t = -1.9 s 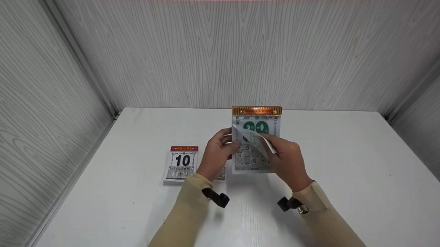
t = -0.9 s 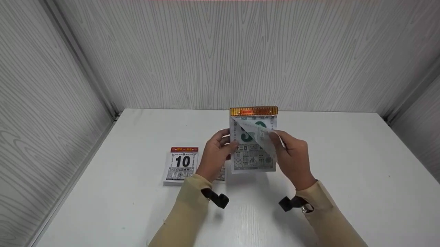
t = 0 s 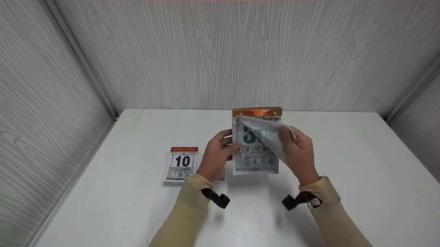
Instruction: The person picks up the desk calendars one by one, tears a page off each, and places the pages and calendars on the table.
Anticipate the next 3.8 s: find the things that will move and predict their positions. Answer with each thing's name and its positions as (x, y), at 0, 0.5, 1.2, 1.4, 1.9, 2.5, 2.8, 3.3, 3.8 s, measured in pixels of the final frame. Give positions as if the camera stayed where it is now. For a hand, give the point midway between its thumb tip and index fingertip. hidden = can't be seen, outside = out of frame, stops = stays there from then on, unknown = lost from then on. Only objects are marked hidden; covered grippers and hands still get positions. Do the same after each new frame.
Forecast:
large calendar page with green 29: (269, 134) (271, 135) (274, 135) (273, 135) (276, 136) (278, 135) (279, 134) (282, 132) (283, 132)
right hand: (273, 127) (275, 126) (276, 124) (275, 125) (276, 124) (282, 122) (284, 122) (287, 120) (289, 120)

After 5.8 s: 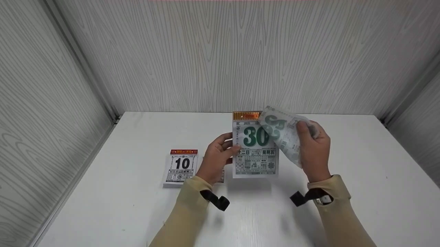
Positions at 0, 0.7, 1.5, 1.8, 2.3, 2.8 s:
large calendar page with green 29: (287, 133) (291, 131) (298, 128) (304, 126) (308, 125) (312, 120)
right hand: (294, 119) (300, 118) (308, 115) (314, 114) (320, 113) (326, 110)

